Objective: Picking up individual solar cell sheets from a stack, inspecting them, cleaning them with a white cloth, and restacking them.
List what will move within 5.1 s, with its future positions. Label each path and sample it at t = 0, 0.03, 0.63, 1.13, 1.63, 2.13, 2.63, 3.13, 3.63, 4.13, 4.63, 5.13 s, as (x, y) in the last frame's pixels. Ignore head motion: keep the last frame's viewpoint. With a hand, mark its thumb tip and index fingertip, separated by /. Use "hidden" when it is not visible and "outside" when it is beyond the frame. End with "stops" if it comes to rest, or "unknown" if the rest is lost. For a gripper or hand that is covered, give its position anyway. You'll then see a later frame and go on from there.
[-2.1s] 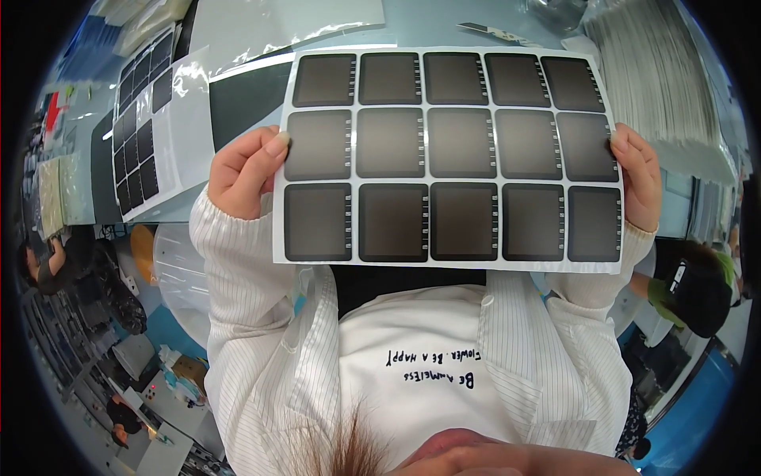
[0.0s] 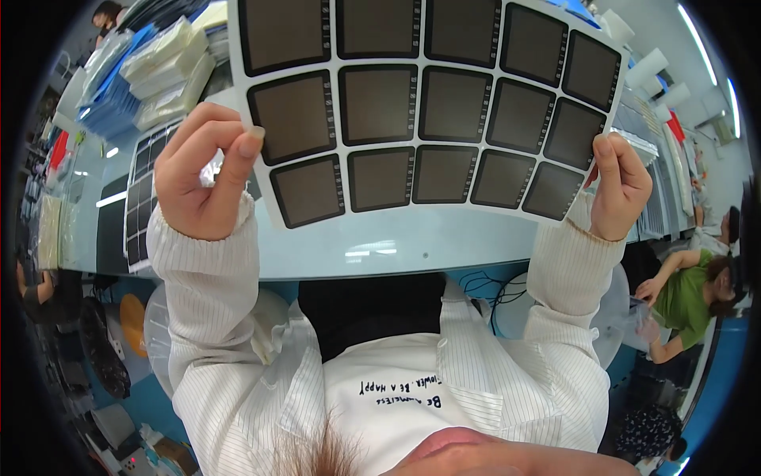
white sheet of fifteen dark cells: (452, 105) (460, 104) (637, 79) (607, 88) (604, 86) (589, 78) stops
partly filled sheet of nine dark cells: (143, 220) (143, 220) (143, 220) (143, 220) (143, 220) (143, 220) (143, 220) (143, 220) (156, 212) (157, 211) (270, 134) (281, 121)
white sheet of dark square cells: (149, 155) (149, 155) (149, 155) (149, 155) (149, 155) (149, 155) (149, 155) (149, 155) (149, 155) (149, 155) (149, 155) (158, 198)
left hand: (255, 137)/(244, 143) (267, 132)/(254, 139) (547, 50)/(527, 66) (452, 118)/(424, 121) (265, 140)/(262, 157) (244, 158)/(241, 172) (223, 187)/(219, 201) (163, 230)/(167, 237) (201, 243)/(182, 221) (195, 239)/(182, 226) (145, 275)/(134, 270) (140, 244)/(120, 241)
right hand: (602, 144)/(592, 142) (606, 144)/(597, 144) (676, 92)/(668, 92) (646, 95)/(640, 98) (647, 96)/(640, 98) (650, 98)/(650, 103) (542, 80)/(537, 74) (556, 84)/(546, 76) (342, 210)/(319, 187) (198, 196)/(211, 203) (309, 88)/(305, 75) (336, 98)/(348, 85)

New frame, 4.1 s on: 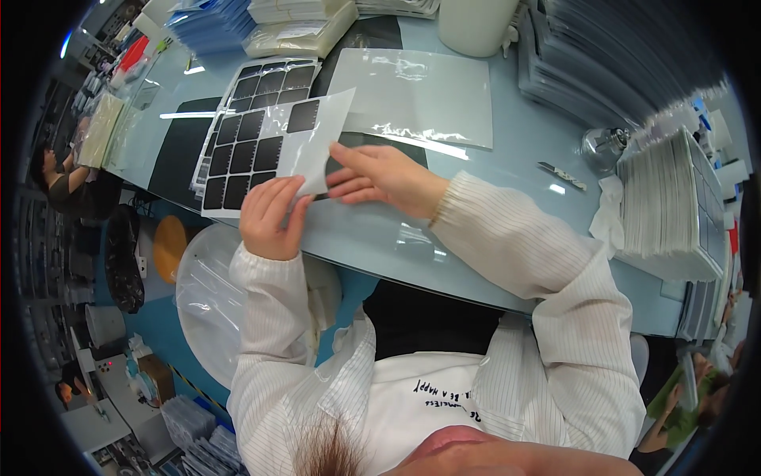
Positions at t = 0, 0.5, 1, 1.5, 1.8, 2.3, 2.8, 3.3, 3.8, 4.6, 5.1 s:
partly filled sheet of nine dark cells: (269, 152) (416, 114) (424, 103) (429, 98) stops
white sheet of dark square cells: (271, 86) (271, 86) (257, 133) (255, 133) (253, 131) (253, 142) (354, 212) (499, 249) (478, 233) (475, 236) (471, 238)
thin stack of film-covered cell sheets: (204, 161) (204, 161) (208, 163) (213, 146) (282, 170) (291, 180) (298, 233) (462, 333) (443, 297) (528, 186) (528, 186)
clear protective plastic film: hidden (255, 133) (257, 133) (255, 133) (252, 131) (252, 143) (355, 213) (503, 250) (483, 233) (497, 236) (516, 237)
left hand: (310, 201)/(299, 182) (216, 213)/(203, 203) (215, 175)/(191, 164) (206, 155)/(199, 159) (200, 145)/(206, 173) (207, 169)/(214, 190) (342, 317)/(337, 318) (448, 245)/(470, 178) (435, 225)/(473, 143) (526, 227)/(550, 192) (549, 226)/(565, 222)
right hand: (336, 156)/(338, 165) (483, 89)/(478, 72) (500, 110)/(509, 100) (296, 179)/(313, 152) (270, 158)/(296, 155) (278, 154)/(292, 162) (432, 220)/(427, 203) (549, 202)/(538, 187) (549, 205)/(540, 191) (580, 216)/(584, 213) (585, 206)/(579, 212)

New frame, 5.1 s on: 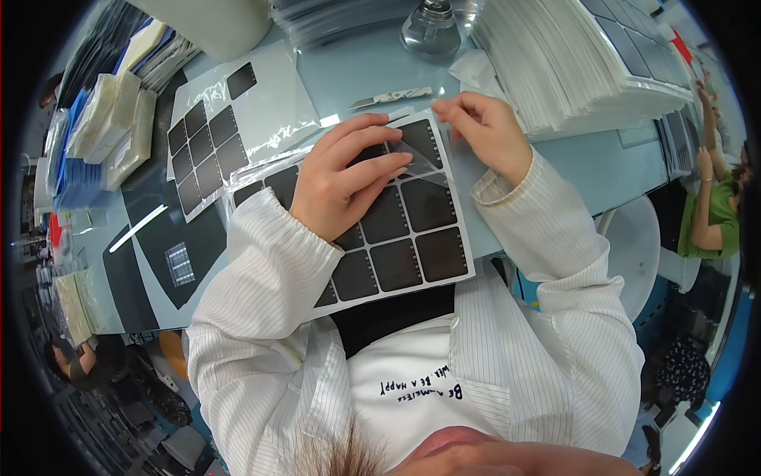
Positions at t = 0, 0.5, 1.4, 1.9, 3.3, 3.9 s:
white sheet of dark square cells: (351, 217) (336, 222) (348, 209) (344, 216) (320, 246) (331, 262)
clear protective plastic film: (378, 196) (360, 231) (247, 357) (249, 364) hidden hidden
single dark square cell: hidden hidden (361, 257) (356, 265) (336, 292) (346, 314)
left hand: (390, 170)/(401, 156) (332, 285)/(342, 269) (210, 399)/(219, 402) (194, 383)/(189, 386) (230, 289)/(228, 302) (224, 305)/(226, 318)
right hand: (437, 111)/(440, 120) (420, 121)/(425, 133) (430, 118)/(432, 130) (429, 119)/(429, 130) (438, 189)/(451, 205) (463, 209)/(479, 225)

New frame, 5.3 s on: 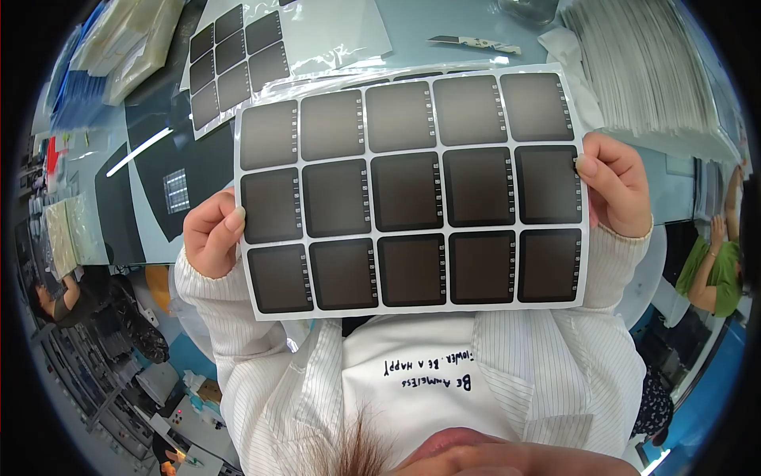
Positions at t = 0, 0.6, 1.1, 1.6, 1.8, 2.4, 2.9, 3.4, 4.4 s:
white sheet of dark square cells: (407, 190) (395, 177) (392, 169) (418, 164) (421, 165) (414, 171) (409, 180) (401, 181) (393, 171)
single dark square cell: (411, 270) (400, 256) (398, 251) (425, 244) (428, 248) (421, 260) (416, 268) (409, 269) (404, 251)
left hand: (235, 215)/(238, 233) (221, 199)/(227, 217) (215, 194)/(218, 211) (234, 182)/(239, 204) (232, 185)/(238, 204) (218, 201)/(223, 222) (213, 203)/(218, 222) (204, 210)/(210, 229) (211, 210)/(216, 229)
right hand: (585, 157)/(585, 181) (574, 139)/(573, 166) (569, 130)/(570, 156) (591, 117)/(587, 143) (597, 120)/(595, 143) (604, 128)/(600, 153) (599, 130)/(591, 156) (599, 130)/(591, 155) (572, 126)/(566, 147)

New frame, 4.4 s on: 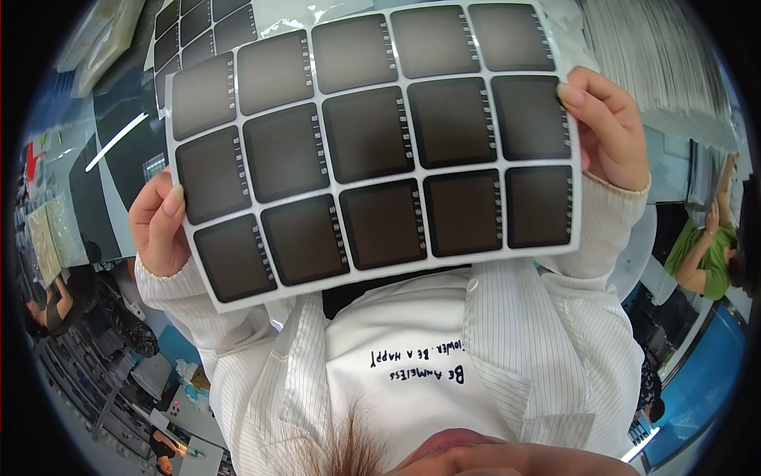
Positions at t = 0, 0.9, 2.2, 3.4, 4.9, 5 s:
white sheet of dark square cells: (367, 133) (363, 101) hidden (362, 106) stops
single dark square cell: (383, 225) (374, 169) hidden (371, 169) stops
left hand: (173, 193)/(181, 213) (391, 265)/(350, 241) (432, 306)/(373, 240) (349, 195)/(371, 172) (354, 216)/(373, 183) (363, 210)/(369, 178)
right hand: (571, 89)/(564, 110) (523, 64)/(524, 88) unknown

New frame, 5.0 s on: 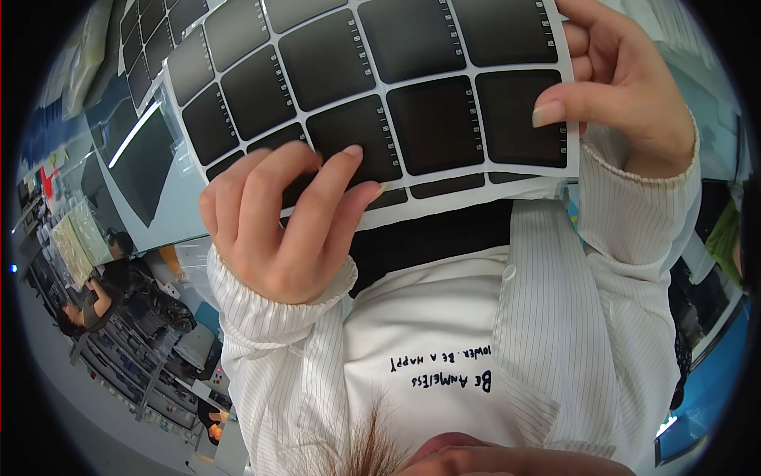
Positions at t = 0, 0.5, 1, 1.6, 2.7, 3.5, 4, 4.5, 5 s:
white sheet of dark square cells: (327, 61) (363, 86) (360, 60) (349, 59) (365, 59) (330, 97) (303, 105) (299, 153) (296, 123)
single dark square cell: (352, 139) (376, 180) (361, 170) (149, 250) hidden hidden hidden hidden hidden
left hand: (354, 186)/(351, 148) (385, 217)/(361, 153) (365, 212)/(344, 171) (144, 273)/(151, 265) (144, 276)/(145, 266) (173, 152)/(179, 170) (180, 168)/(179, 188) (175, 211)/(181, 227) (161, 186)/(171, 203)
right hand: (541, 94)/(500, 21) (554, 219)/(502, 144) (562, 195)/(508, 121) (540, 90)/(491, 32) (524, 43)/(494, 13) (532, 30)/(501, 26) (525, 41)/(525, 63) (547, 90)/(559, 115) (570, 16)/(580, 51)

